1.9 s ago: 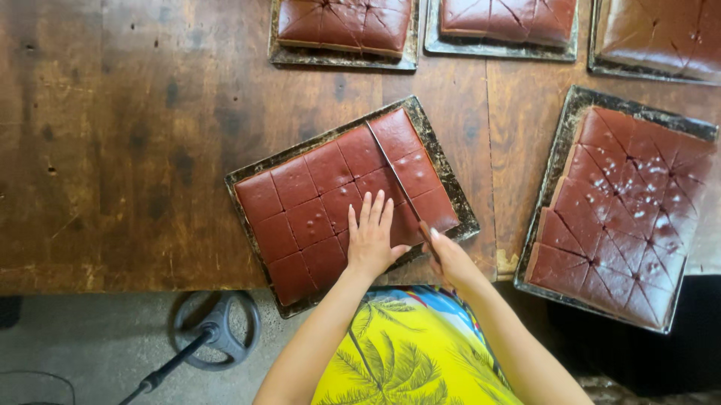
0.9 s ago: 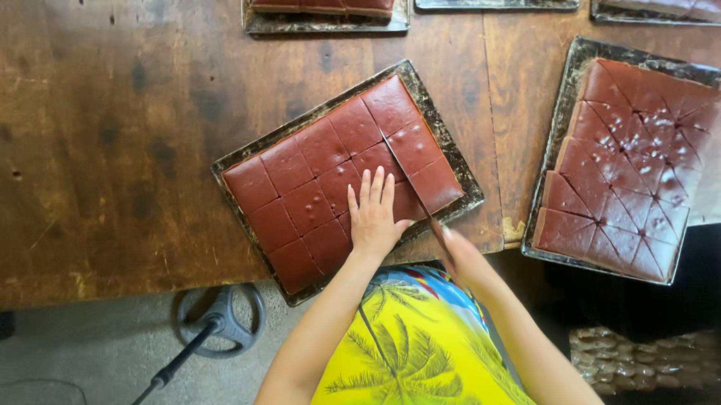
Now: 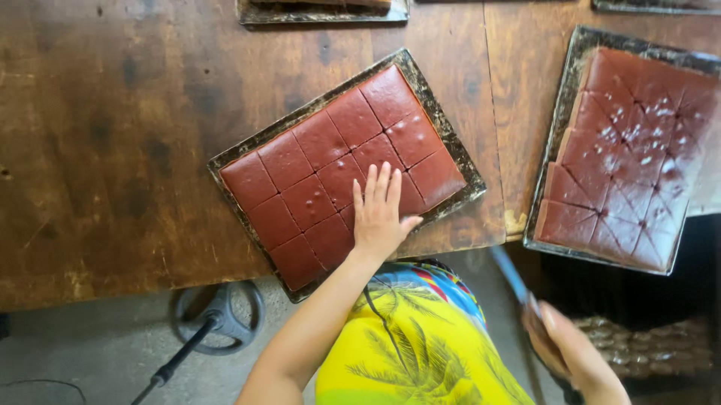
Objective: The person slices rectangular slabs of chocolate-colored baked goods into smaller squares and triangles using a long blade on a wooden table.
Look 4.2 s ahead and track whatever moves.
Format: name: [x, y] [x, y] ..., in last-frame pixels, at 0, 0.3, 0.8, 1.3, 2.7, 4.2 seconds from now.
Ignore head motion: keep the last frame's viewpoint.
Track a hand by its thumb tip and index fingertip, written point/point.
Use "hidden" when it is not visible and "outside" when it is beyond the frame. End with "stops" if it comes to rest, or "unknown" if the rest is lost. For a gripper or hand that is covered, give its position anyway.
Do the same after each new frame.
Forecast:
long knife with wooden handle: [530, 305] [459, 73] [405, 88] [384, 214] [375, 262] [450, 268]
metal tray with chocolate cake slab: [345, 174] [345, 168] [313, 176] [238, 208] [225, 202] [204, 217]
left hand: [417, 221]/[394, 172] [385, 216]/[382, 179] [263, 285]/[232, 272] [330, 268]/[326, 246] [318, 234]/[335, 243] [282, 233]/[295, 234]
right hand: [527, 307]/[520, 315] [468, 129]/[479, 131] [425, 146]/[438, 146] [392, 237]/[393, 242] [421, 281]/[421, 298] [506, 314]/[485, 328]

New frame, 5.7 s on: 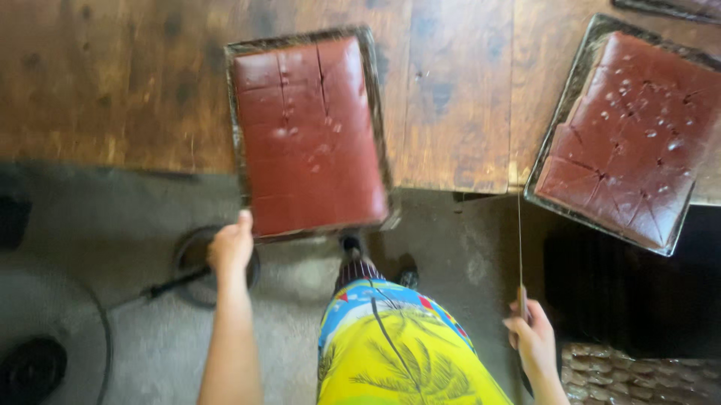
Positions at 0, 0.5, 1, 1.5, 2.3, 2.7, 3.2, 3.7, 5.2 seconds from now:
long knife with wooden handle: [522, 270] [441, 238] [422, 236] [423, 248] [419, 236] [424, 242] [483, 319] hidden [310, 209]
metal tray with chocolate cake slab: [309, 135] [328, 138] [329, 131] [328, 133] [330, 127] [329, 128] [329, 128] [318, 132] [275, 140]
left hand: [245, 216]/[243, 234] [375, 231]/[379, 232] [393, 233]/[394, 232] [392, 211]/[397, 221] [392, 203]/[396, 217] [390, 203]/[395, 215] [391, 210]/[397, 223] [351, 234]/[352, 239] [281, 216]/[260, 190]
right hand: [507, 321]/[513, 309] [450, 309]/[445, 297] [456, 283]/[439, 296] [451, 288]/[439, 302] [446, 296]/[439, 281] [458, 290]/[448, 287] [509, 355]/[494, 368] [525, 354]/[511, 362] [351, 231]/[350, 249]

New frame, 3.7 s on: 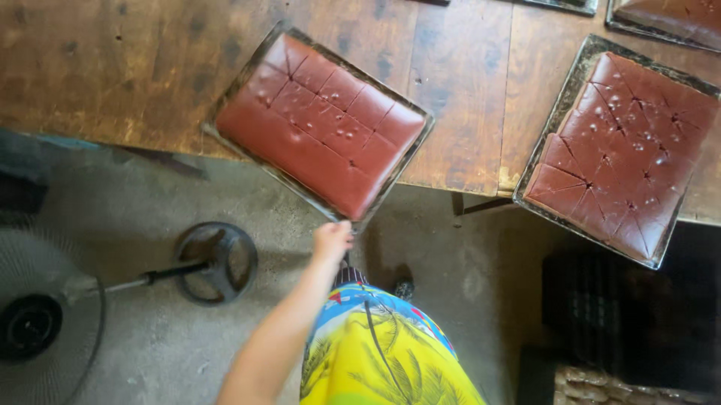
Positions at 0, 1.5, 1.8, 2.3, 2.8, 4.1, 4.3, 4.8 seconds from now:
long knife with wooden handle: hidden [308, 194] [303, 189] [306, 193] [304, 192] [338, 223] [340, 225] [381, 260]
metal tray with chocolate cake slab: [321, 125] [279, 124] stops
left hand: [347, 224]/[348, 230] [281, 197]/[264, 173] [263, 181]/[240, 161] [268, 177]/[244, 160] [267, 178]/[245, 161] [309, 218]/[314, 198] stops
right hand: [510, 349]/[497, 357] [344, 213]/[342, 231] [340, 209]/[342, 226] [341, 213]/[343, 230] [338, 210]/[344, 228] [365, 239]/[368, 251] [370, 243]/[373, 259] [424, 291]/[424, 310]

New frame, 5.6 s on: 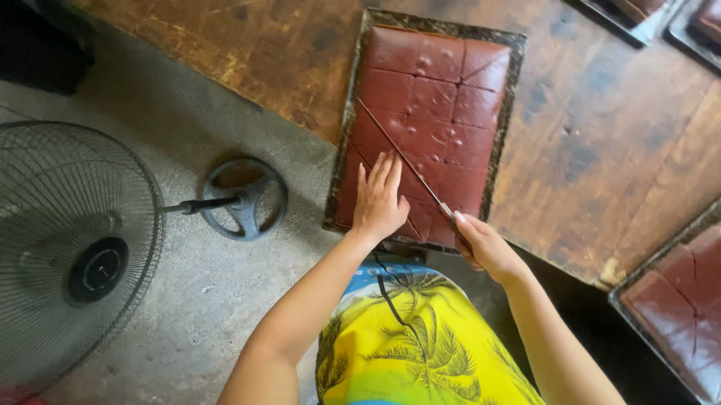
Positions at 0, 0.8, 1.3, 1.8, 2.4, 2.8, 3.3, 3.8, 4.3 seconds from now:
long knife with wooden handle: [419, 178] [415, 152] [424, 169] [417, 161] [460, 221] [459, 230] [486, 265] [543, 317] [437, 139]
left hand: [402, 198]/[395, 152] [406, 178]/[395, 142] [387, 135]/[366, 108] [385, 132]/[364, 107] [381, 129]/[360, 101] [387, 128]/[360, 91] [454, 246]/[470, 233] [486, 237]/[498, 208] [435, 129]/[409, 98]
right hand: [461, 216]/[460, 236] [458, 191]/[449, 210] [465, 204]/[460, 223] [457, 196]/[457, 216] [502, 262]/[491, 277] [507, 279]/[501, 295] [525, 314]/[513, 319] [584, 373]/[561, 383] [479, 181]/[475, 199]

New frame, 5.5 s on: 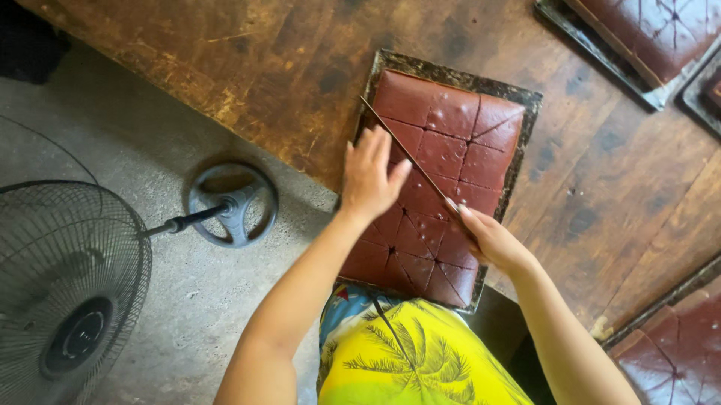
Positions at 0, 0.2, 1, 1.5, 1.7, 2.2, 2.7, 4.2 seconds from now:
long knife with wooden handle: [421, 171] [422, 179] [431, 194] [455, 238] [455, 243] [478, 277] [496, 290] [429, 137]
left hand: [409, 166]/[387, 134] [389, 149]/[368, 119] [387, 145]/[364, 115] [387, 144]/[364, 113] [385, 143]/[362, 112] [396, 150]/[375, 115] [472, 276]/[480, 253] [377, 102]/[374, 73]
right hand: [467, 212]/[457, 232] [466, 220]/[454, 240] [466, 229]/[459, 249] [488, 282]/[477, 298] [485, 282]/[476, 297] [512, 315]/[496, 315] [533, 344]/[518, 341] [469, 178]/[459, 199]

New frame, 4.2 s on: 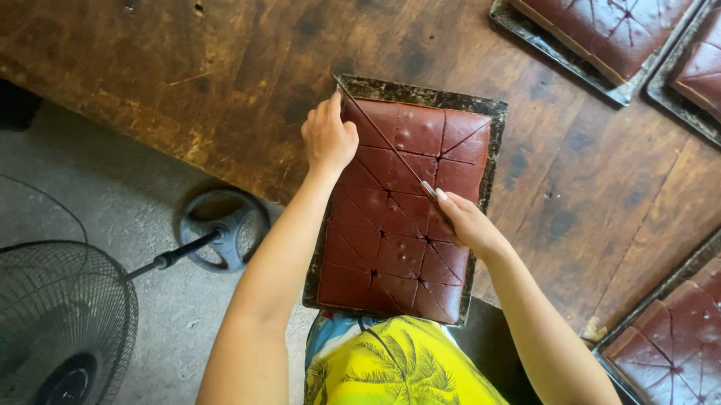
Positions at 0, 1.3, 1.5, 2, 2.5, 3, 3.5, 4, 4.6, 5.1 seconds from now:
long knife with wooden handle: [398, 155] [397, 151] [401, 155] [400, 156] [453, 223] [473, 245] [499, 270] [493, 230] [446, 164] [440, 157]
left hand: [344, 123]/[338, 95] [357, 116]/[341, 90] [354, 117]/[338, 89] [356, 118]/[339, 90] [356, 112]/[340, 83] [364, 122]/[347, 90] [460, 244]/[494, 194] [412, 137]/[405, 106] [390, 103]/[380, 81] [394, 97]/[381, 85]
right hand: [441, 194]/[434, 214] [437, 189]/[432, 197] [439, 191]/[429, 191] [442, 199]/[439, 208] [492, 264]/[486, 282] [507, 280]/[499, 298] [537, 312]/[525, 323] [532, 277]/[517, 286] [483, 206]/[473, 227] [474, 193]/[465, 215]

